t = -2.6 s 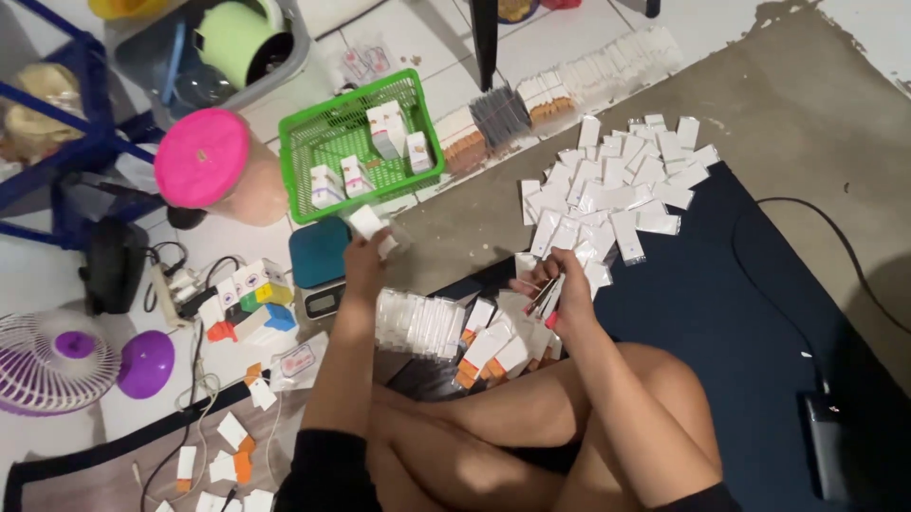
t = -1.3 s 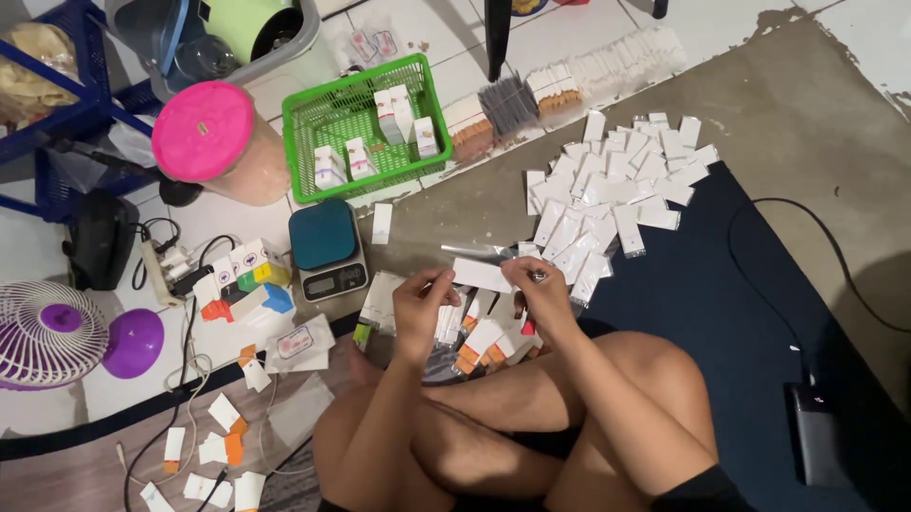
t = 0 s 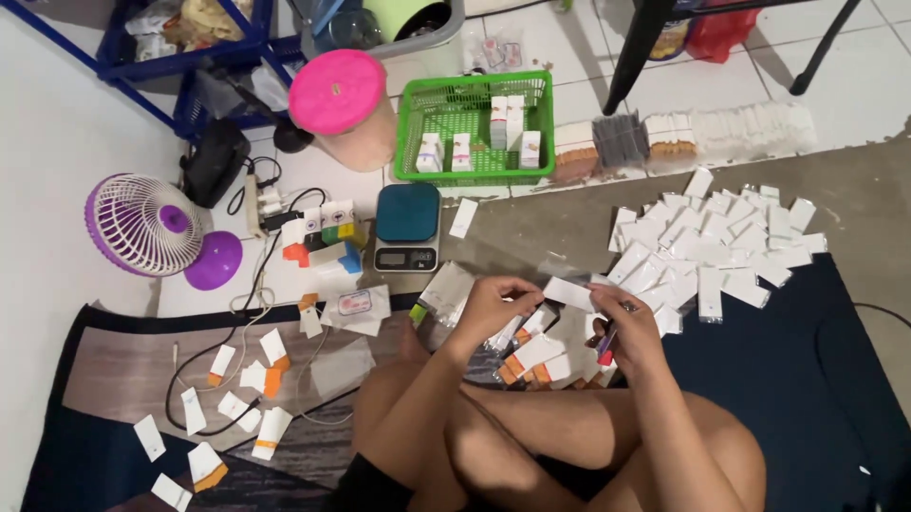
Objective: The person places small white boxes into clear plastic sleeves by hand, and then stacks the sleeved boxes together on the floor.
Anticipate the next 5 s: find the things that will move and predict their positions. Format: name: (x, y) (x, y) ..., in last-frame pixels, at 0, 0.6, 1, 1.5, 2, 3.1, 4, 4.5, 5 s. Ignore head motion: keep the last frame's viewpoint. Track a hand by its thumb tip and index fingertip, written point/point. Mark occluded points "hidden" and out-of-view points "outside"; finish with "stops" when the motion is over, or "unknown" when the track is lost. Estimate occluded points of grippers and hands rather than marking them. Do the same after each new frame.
small flat white box: (568, 293) (559, 294) (557, 303) (548, 318) (555, 319) (547, 293) (558, 313) (561, 345) (563, 330)
clear plastic sleeve: (569, 286) (558, 293) (557, 298) (548, 313) (556, 317) (541, 288) (557, 310) (561, 342) (563, 330)
small red and silver stapler: (606, 343) (591, 349) (603, 351) (610, 363) (614, 364) (584, 357) (596, 359) stops
left hand: (541, 298)/(539, 289) (549, 300)/(548, 290) (545, 296)/(545, 286) (535, 308)/(540, 298) (546, 314)/(547, 310) (551, 285)/(557, 291) (555, 312)/(553, 300) (560, 315)/(562, 306) (551, 301)/(553, 283)
right hand: (589, 295)/(590, 288) (571, 303)/(571, 302) (579, 299)/(577, 293) (580, 318)/(570, 306) (580, 317)/(575, 310) (564, 306)/(561, 303) (561, 314)/(563, 292) (570, 310)/(568, 307) (572, 305)/(577, 297)

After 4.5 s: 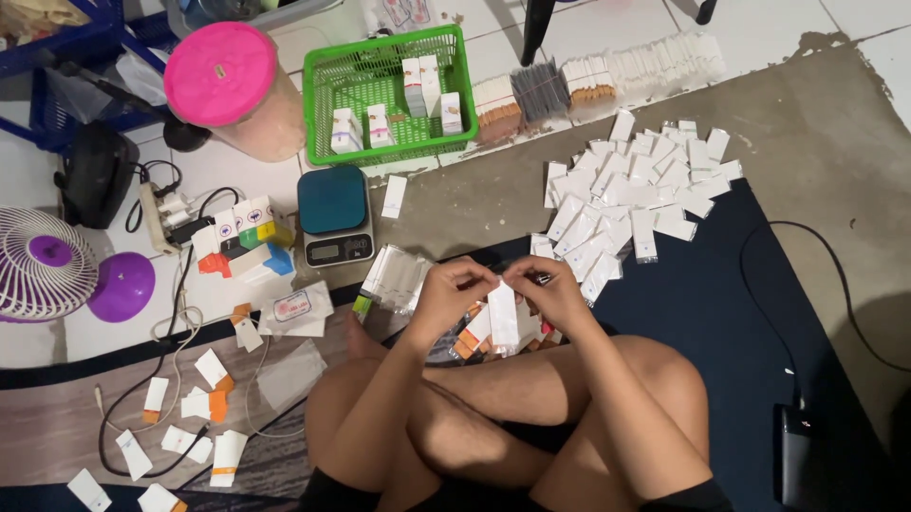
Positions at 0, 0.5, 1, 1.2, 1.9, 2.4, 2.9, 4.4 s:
small flat white box: (503, 313) (503, 298) (499, 292) (495, 296) (526, 299) (533, 305) (532, 306) hidden
clear plastic sleeve: (503, 310) (503, 298) (499, 292) (495, 296) (526, 299) (533, 305) (532, 306) hidden
small red and silver stapler: (545, 320) (541, 317) (536, 316) (533, 315) (574, 288) (565, 294) (566, 293) (585, 286)
left hand: (497, 284)/(498, 274) (486, 271)/(486, 253) (506, 276)/(498, 269) (498, 270)/(495, 267) (527, 296)/(525, 293) (538, 300)/(537, 301) (537, 298)/(537, 300) (462, 295)/(461, 294)
right hand: (507, 277)/(504, 274) (508, 271)/(512, 262) (510, 267)/(516, 258) (507, 267)/(515, 257) (597, 254)/(597, 251) (591, 261)/(592, 259) (590, 261)/(591, 259) (614, 242)/(607, 246)

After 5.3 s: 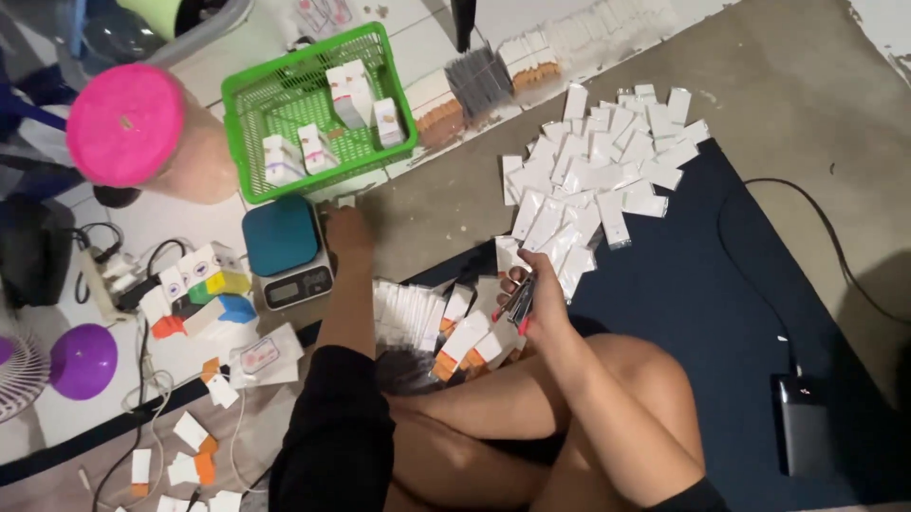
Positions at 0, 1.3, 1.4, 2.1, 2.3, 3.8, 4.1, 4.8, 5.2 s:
small flat white box: (346, 203) (403, 381) (413, 373) (422, 348) (427, 345) (415, 374) (413, 384) (415, 382) (404, 354)
clear plastic sleeve: hidden (436, 290) (442, 287) (449, 276) (454, 274) (438, 297) (441, 313) (443, 322) (428, 297)
small red and silver stapler: (522, 303) (489, 344) (495, 341) (502, 337) (505, 336) (510, 350) (519, 352) (506, 351) (498, 351)
left hand: (350, 220)/(346, 218) (423, 301)/(418, 292) (428, 301)/(419, 290) (419, 298)/(420, 292) (426, 305)/(424, 298) (430, 305)/(427, 298) (425, 312)/(424, 299) (431, 324)/(432, 310) (431, 296)/(427, 307)
right hand: (522, 253)/(516, 261) (451, 296)/(451, 293) (454, 296)/(455, 286) (467, 286)/(467, 277) (471, 281)/(473, 273) (452, 302)/(450, 292) (464, 315)/(450, 302) (462, 312)/(460, 306) (452, 308)/(462, 280)

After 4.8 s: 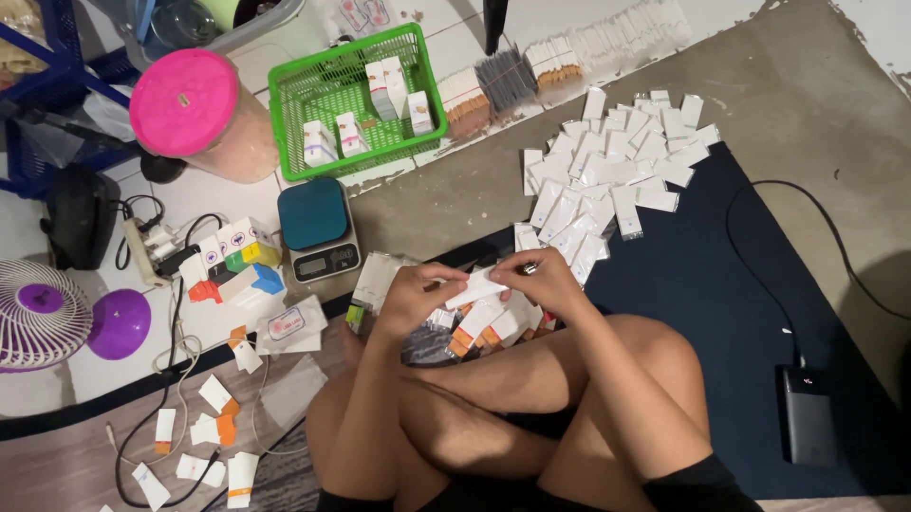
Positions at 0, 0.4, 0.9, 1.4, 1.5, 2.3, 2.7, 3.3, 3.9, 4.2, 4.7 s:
small flat white box: (475, 287) (471, 261) (458, 265) (465, 258) (465, 258) (474, 285) (483, 300) (484, 300) (480, 287) (476, 291) (505, 293)
clear plastic sleeve: (475, 284) (464, 259) (452, 263) (458, 255) (458, 255) (472, 279) (483, 297) (484, 300) (480, 287) (476, 291) (505, 293)
small red and silver stapler: (536, 310) (529, 310) (524, 322) (520, 318) (519, 318) (528, 315) (532, 314) (529, 315) (523, 312) (529, 304) (558, 273)
left hand: (465, 285)/(466, 274) (467, 259)/(460, 272) (479, 262)/(480, 265) (448, 254)/(450, 257) (442, 252)/(443, 261) (461, 263)/(458, 258) (474, 274)/(473, 264) (472, 268)/(475, 265) (485, 269)/(476, 262) (477, 266)/(472, 261) (514, 289)/(512, 283)
right hand: (494, 276)/(492, 271) (487, 268)/(497, 244) (471, 279)/(475, 291) (481, 267)/(480, 267) (481, 266)/(479, 265) (481, 267)/(482, 245) (482, 265)/(480, 257) (486, 268)/(490, 256) (492, 261)/(499, 253) (500, 255)/(507, 234) (580, 239)/(587, 227)

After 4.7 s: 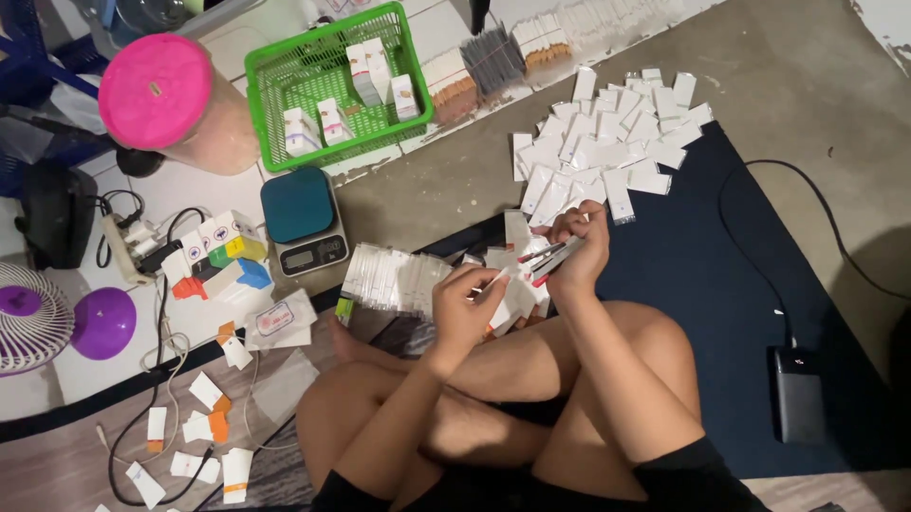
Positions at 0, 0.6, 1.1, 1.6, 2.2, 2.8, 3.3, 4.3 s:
small flat white box: (497, 282) (508, 291) (523, 292) (393, 273) (278, 361) (428, 334) (519, 251) hidden
clear plastic sleeve: (497, 282) (508, 291) (523, 292) (393, 273) (278, 361) (428, 334) (519, 251) hidden
small red and silver stapler: (551, 259) (546, 269) (542, 269) (521, 253) hidden hidden (344, 355) (344, 355)
left hand: (505, 277)/(503, 271) (518, 283)/(516, 281) (530, 309)/(516, 271) (397, 254)/(407, 263) (293, 369)/(268, 359) (286, 449)/(272, 434) (200, 408)/(208, 388) outside
right hand: (572, 225)/(579, 212) (567, 229)/(579, 222) (555, 220)/(563, 230) (520, 244)/(521, 254) (485, 263)/(475, 243) (432, 337)/(428, 317) (522, 235)/(499, 231) (456, 286)/(472, 260)

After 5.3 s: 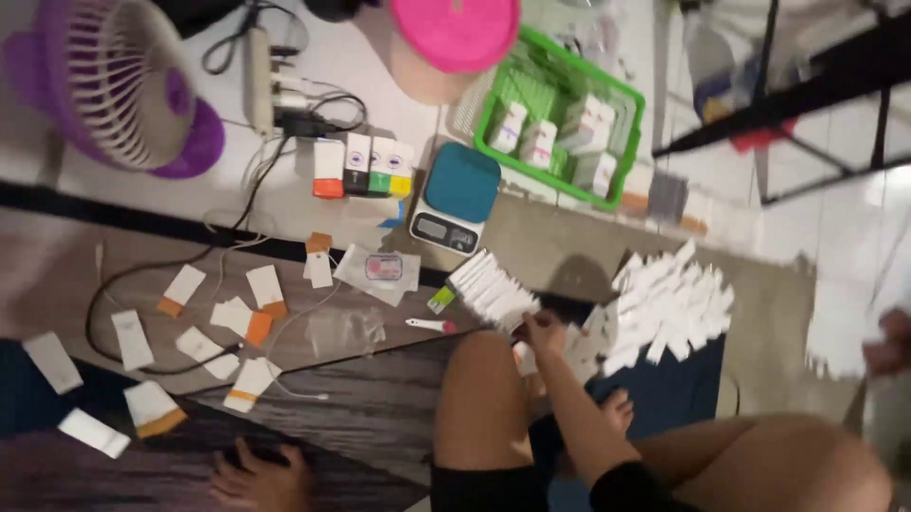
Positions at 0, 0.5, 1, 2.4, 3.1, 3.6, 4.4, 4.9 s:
stack of sleeved white boxes: (492, 290) (492, 290) (489, 289) (513, 272) (579, 258) (576, 261) (579, 252) (577, 252)
left hand: (277, 444)/(236, 441) (261, 452)/(239, 455) (464, 275)/(445, 255) (498, 283)/(484, 281) (561, 279)/(576, 228) (549, 284)/(567, 237) (557, 282)/(567, 227) (561, 284)/(569, 229)
right hand: (524, 312)/(530, 319) (513, 304)/(518, 310) (506, 312)/(515, 305) (511, 299)/(540, 254) (557, 281)/(574, 232) (615, 260)/(620, 240) (612, 254)/(600, 231) (605, 256)/(594, 235)

